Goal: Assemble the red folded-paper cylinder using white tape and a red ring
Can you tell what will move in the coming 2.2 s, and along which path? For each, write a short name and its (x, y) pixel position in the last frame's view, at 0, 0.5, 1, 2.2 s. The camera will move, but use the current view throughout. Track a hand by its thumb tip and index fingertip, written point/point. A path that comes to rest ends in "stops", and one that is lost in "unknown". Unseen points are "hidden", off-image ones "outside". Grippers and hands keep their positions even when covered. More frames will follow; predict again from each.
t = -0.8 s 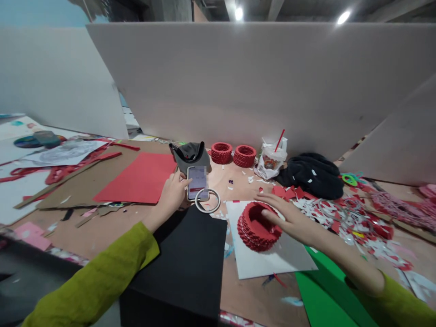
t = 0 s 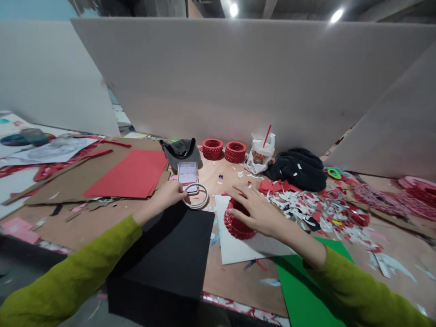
white tape roll: (196, 196) (212, 182) (224, 177) (227, 178)
left hand: (189, 194)/(182, 199) (203, 181)/(196, 185) (220, 173)/(217, 168) (261, 236)/(264, 195)
right hand: (229, 211)/(225, 193) (222, 211)/(218, 199) (224, 209)/(219, 191) (264, 164)/(263, 156)

